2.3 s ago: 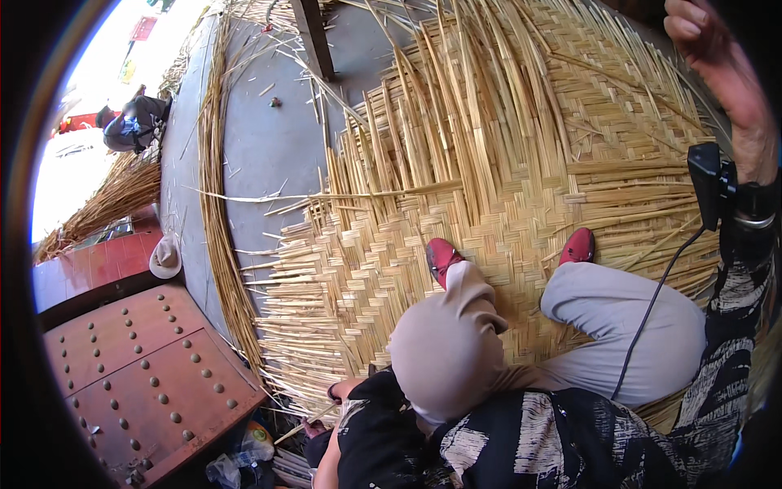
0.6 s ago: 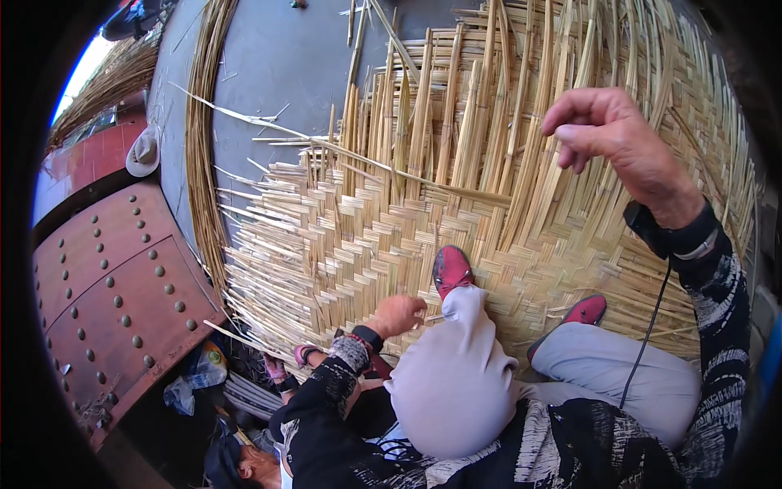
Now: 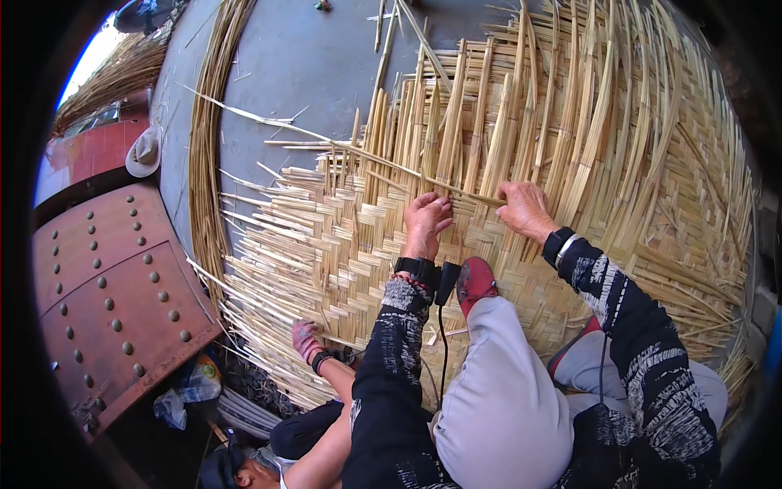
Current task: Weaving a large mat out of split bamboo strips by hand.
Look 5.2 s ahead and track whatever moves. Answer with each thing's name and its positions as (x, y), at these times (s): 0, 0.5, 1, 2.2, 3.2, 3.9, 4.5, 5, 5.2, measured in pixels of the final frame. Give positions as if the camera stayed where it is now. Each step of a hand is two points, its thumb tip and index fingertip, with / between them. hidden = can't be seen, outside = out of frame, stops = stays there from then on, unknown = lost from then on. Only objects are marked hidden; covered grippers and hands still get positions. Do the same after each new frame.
long split bamboo strip with a thin pale tip: (367, 155) (366, 165) (362, 170) (566, 133) (572, 138) (556, 130) (550, 124) (512, 108) (482, 123)
wide tan bamboo strip: (453, 116) (453, 116) (453, 116) (453, 116) (529, 105) (495, 105) (490, 103) (505, 94) (532, 64)
left hand: (442, 198)/(436, 193) (399, 185)/(400, 176) (333, 157)/(337, 155) (488, 163)/(482, 146) (513, 183)/(507, 185) (510, 178)/(501, 178) (505, 174)/(498, 176) (511, 187)/(515, 177) (451, 150)/(472, 140)
right hand: (506, 209)/(506, 199) (502, 220)/(509, 214) (501, 219)/(507, 221) (515, 195)/(525, 208) (521, 210)/(526, 223) (517, 192)/(524, 200) (510, 189)/(521, 196) (513, 194)/(505, 187) (513, 198)/(508, 194)

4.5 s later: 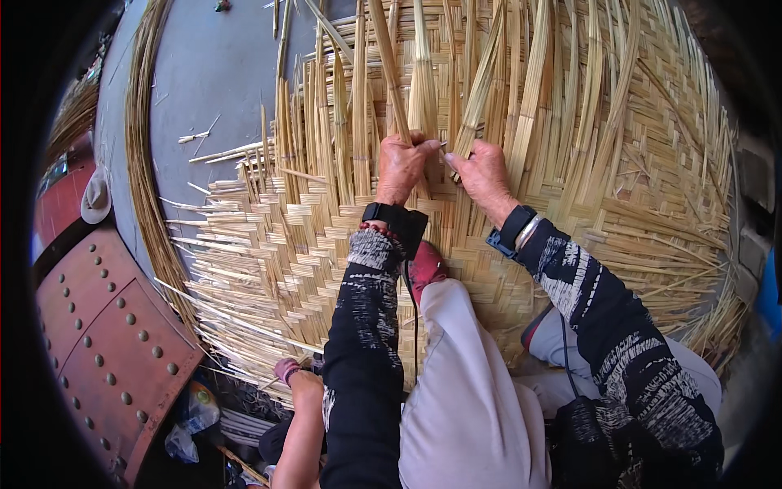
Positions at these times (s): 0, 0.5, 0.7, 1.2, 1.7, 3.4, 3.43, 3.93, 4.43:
long split bamboo strip with a thin pale tip: (485, 76) (432, 66) (399, 90) (254, 135) (391, 95) (296, 172) (299, 169) stops
wide tan bamboo strip: (389, 67) (373, 53) (386, 0) stops
thin curling bamboo strip: hidden hidden hidden hidden hidden (241, 42) (241, 42) outside (598, 33)
left hand: (438, 141)/(431, 145) (441, 158)/(448, 144) (363, 130)/(388, 113) (259, 197)/(270, 189) (389, 196)/(376, 205) (407, 176)/(403, 156) (413, 174)/(411, 158) (412, 169)/(408, 168) (416, 164)/(410, 164)
right hand: (448, 157)/(462, 163) (451, 163)/(440, 156) (451, 167)/(445, 164) (454, 168)/(455, 168) (455, 172)/(458, 171) (448, 168)/(449, 163) (446, 166)/(447, 160) (456, 112)/(461, 97) unknown

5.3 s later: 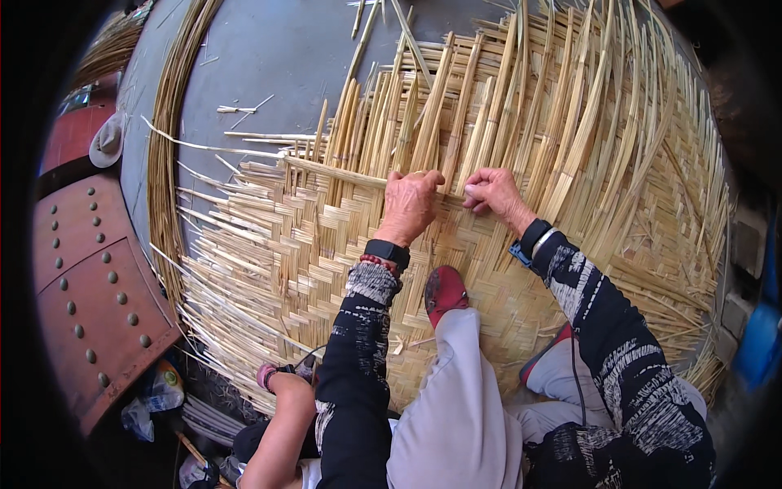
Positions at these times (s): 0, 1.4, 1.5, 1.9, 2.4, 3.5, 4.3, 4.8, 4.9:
long split bamboo strip with a thin pale tip: (336, 172) (409, 86) (444, 37) (488, 111) (491, 107) stops
greenish tapered bamboo strip: (407, 122) (407, 122) (407, 122) (407, 122) (411, 112) (433, 114) (417, 109) stops
left hand: (435, 193)/(439, 184) (408, 83)/(415, 86) (458, 91)/(476, 83) (402, 145)/(401, 137) (399, 140)/(403, 139) (405, 152)/(412, 148) (396, 152)/(403, 138) (400, 153)/(404, 131) (402, 155)/(404, 130)
right hand: (465, 187)/(465, 189) (443, 190)/(451, 195) (450, 186)/(462, 198) (454, 191)/(466, 203) (456, 184)/(467, 199) stops

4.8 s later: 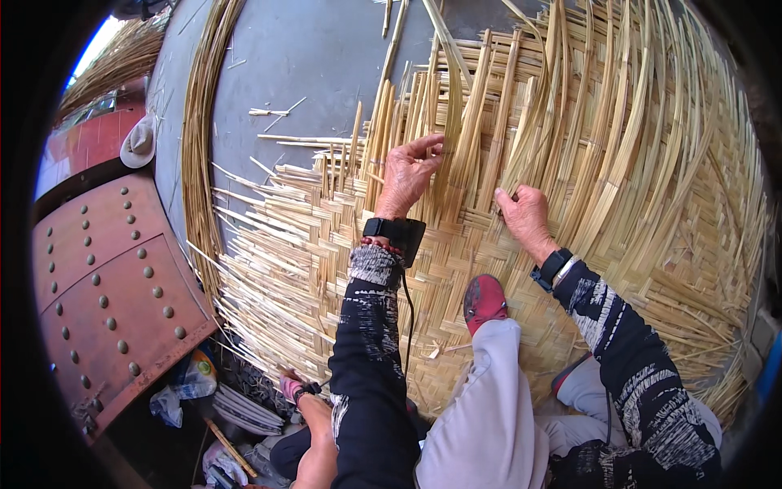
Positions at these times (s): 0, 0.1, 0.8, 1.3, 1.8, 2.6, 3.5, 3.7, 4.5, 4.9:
wide tan bamboo strip: (474, 104) (474, 104) (474, 104) (474, 104) (474, 104) (474, 104) (474, 104) (474, 104) (472, 89) (473, 88)
left hand: (439, 160)/(442, 137) (441, 162)/(443, 136) (444, 164)/(440, 144) (439, 146)/(434, 141) (434, 149)/(432, 146) (434, 155)/(432, 150) (455, 157)/(446, 162) (457, 158)/(448, 160) (464, 166)/(458, 171) (469, 172)/(463, 176)

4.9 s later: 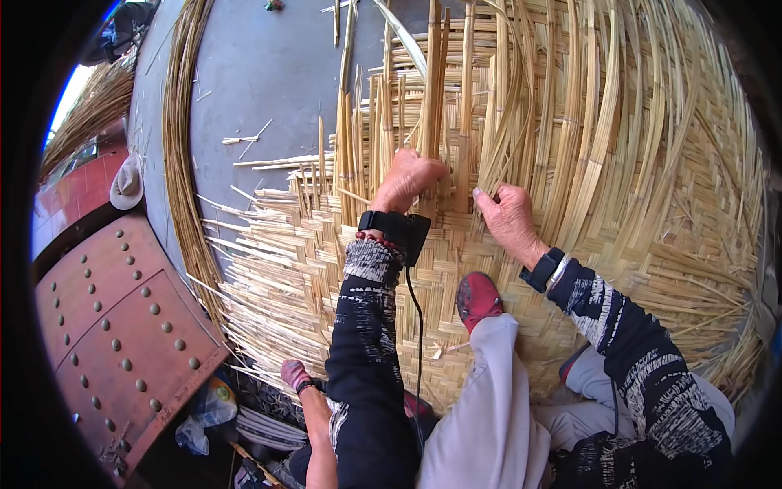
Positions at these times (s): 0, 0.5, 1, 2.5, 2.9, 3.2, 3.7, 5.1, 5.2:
long split bamboo strip with a thin pale tip: (503, 110) (417, 103) (414, 91) (297, 157) (300, 159) (300, 158) (294, 146) (290, 266) (285, 269)
wide tan bamboo strip: (433, 83) (433, 93) (443, 86) (436, 100) stops
left hand: (443, 171)/(438, 176) (457, 175)/(451, 166) (461, 183)/(457, 162) (337, 179)/(334, 181) (343, 185)/(340, 197) (346, 186)/(341, 195) (295, 183)/(310, 176) (287, 259)/(288, 254) (284, 261)/(283, 257)
right hand: (478, 193)/(490, 209) (469, 180)/(484, 194) (467, 194)/(465, 191) (479, 198)/(473, 196) (478, 203)/(470, 185) (469, 254)/(458, 210) (481, 252)/(458, 212) stops

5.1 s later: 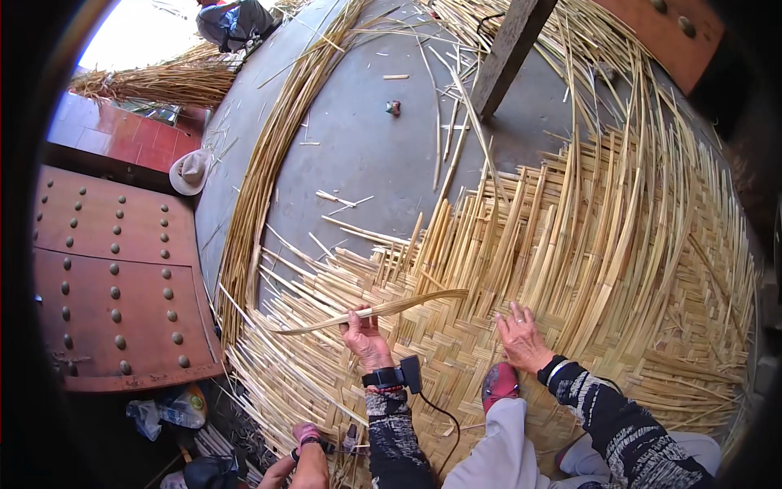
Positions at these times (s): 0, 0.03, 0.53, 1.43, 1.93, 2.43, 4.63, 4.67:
long split bamboo strip with a thin pale tip: (348, 318) (345, 318) (375, 265) (375, 272) (377, 273) (371, 283) (450, 202) (455, 201)
left hand: (348, 312)/(350, 308) (347, 311)/(347, 308) (393, 275)/(388, 267) (408, 275)/(402, 272) (411, 279)/(407, 274) (409, 286)/(408, 279) (419, 251)/(421, 246) (427, 255)/(428, 250)
right hand: (508, 346)/(501, 315) (508, 347)/(501, 316) (507, 345)/(500, 314) (466, 285)/(464, 279) (489, 292)/(487, 288) (486, 308)/(485, 305) (452, 276)/(463, 285) (452, 276)/(462, 285)

